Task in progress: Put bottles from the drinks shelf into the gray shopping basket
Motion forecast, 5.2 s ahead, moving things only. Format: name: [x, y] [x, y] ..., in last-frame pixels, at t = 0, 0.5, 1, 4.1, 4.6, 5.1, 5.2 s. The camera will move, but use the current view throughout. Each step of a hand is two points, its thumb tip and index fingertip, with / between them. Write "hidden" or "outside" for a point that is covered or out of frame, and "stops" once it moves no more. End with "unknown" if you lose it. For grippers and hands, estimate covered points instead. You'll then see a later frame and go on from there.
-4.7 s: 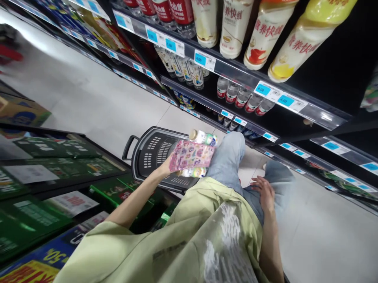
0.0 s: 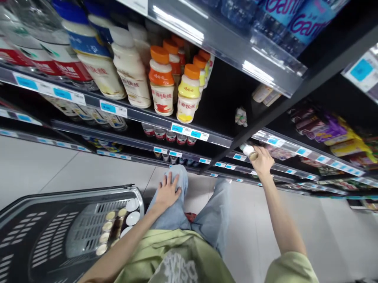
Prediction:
pack of white and green bottles with gold caps: [248, 150] [230, 191] [182, 206] [223, 236] [220, 231] [187, 222] [184, 224]
left hand: [177, 188]/[177, 176] [194, 218]/[193, 199] [180, 215]/[183, 208] [223, 264]/[240, 267] [215, 260]/[228, 250] [179, 225]/[177, 209] [176, 223]/[175, 207]
right hand: [256, 153]/[252, 147] [236, 199]/[234, 188] [187, 208]/[199, 190] unknown

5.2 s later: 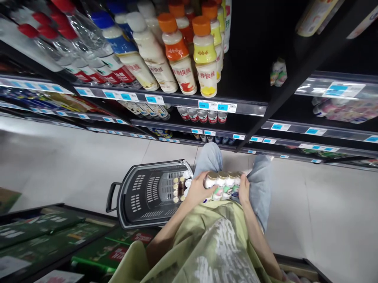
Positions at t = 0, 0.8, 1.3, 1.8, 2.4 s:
pack of white and green bottles with gold caps: [223, 186] [236, 188] [218, 183] [174, 175] [160, 189]
left hand: [215, 184]/[212, 173] [233, 195]/[231, 183] [215, 189]/[214, 176] [172, 181]/[165, 177] [162, 190]/[156, 192]
right hand: [243, 174]/[238, 176] [247, 181]/[238, 182] [250, 179]/[238, 179] [239, 175]/[234, 179] [229, 175]/[229, 181]

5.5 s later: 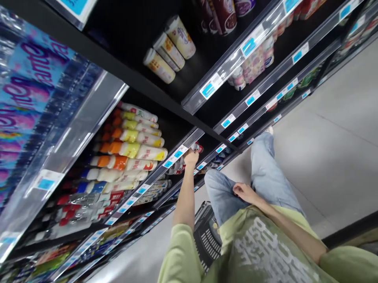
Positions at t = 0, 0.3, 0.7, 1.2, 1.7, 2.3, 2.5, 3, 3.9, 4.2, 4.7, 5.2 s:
small water bottle with red cap and label: [196, 149] [196, 150] [207, 160] [237, 195] [231, 193] [232, 192] [230, 191] [229, 190] [227, 193] [227, 193] [228, 189] [227, 189]
left hand: [195, 151]/[191, 146] [196, 153]/[193, 146] [211, 168]/[211, 165] [234, 201]/[233, 201] [220, 186]/[219, 186] [219, 184]/[218, 183] [218, 185]/[217, 183] [214, 183]/[214, 185] stops
right hand: [234, 191]/[233, 193] [233, 191]/[233, 193] [233, 190]/[233, 190] [236, 180]/[237, 185] [234, 186]/[237, 196] [234, 185]/[237, 194] [231, 192]/[236, 188] [234, 181]/[237, 196] [230, 189]/[244, 204] [230, 189]/[242, 204] [231, 197]/[232, 186] [230, 197]/[232, 186]

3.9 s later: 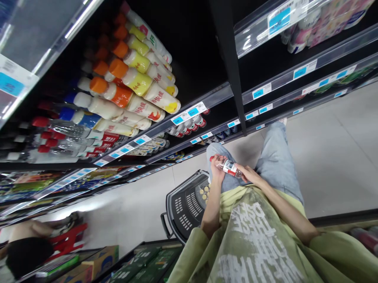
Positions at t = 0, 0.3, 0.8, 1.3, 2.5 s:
small water bottle with red cap and label: [228, 167] [228, 167] [230, 164] [229, 164] [197, 191]
left hand: [217, 154]/[218, 156] [217, 155]/[217, 156] [217, 156]/[217, 155] [216, 155]/[217, 157] [194, 189]/[192, 193]
right hand: [235, 164]/[245, 181] [235, 164]/[243, 181] [233, 172]/[236, 162] [232, 171]/[237, 162] [233, 171]/[235, 172]

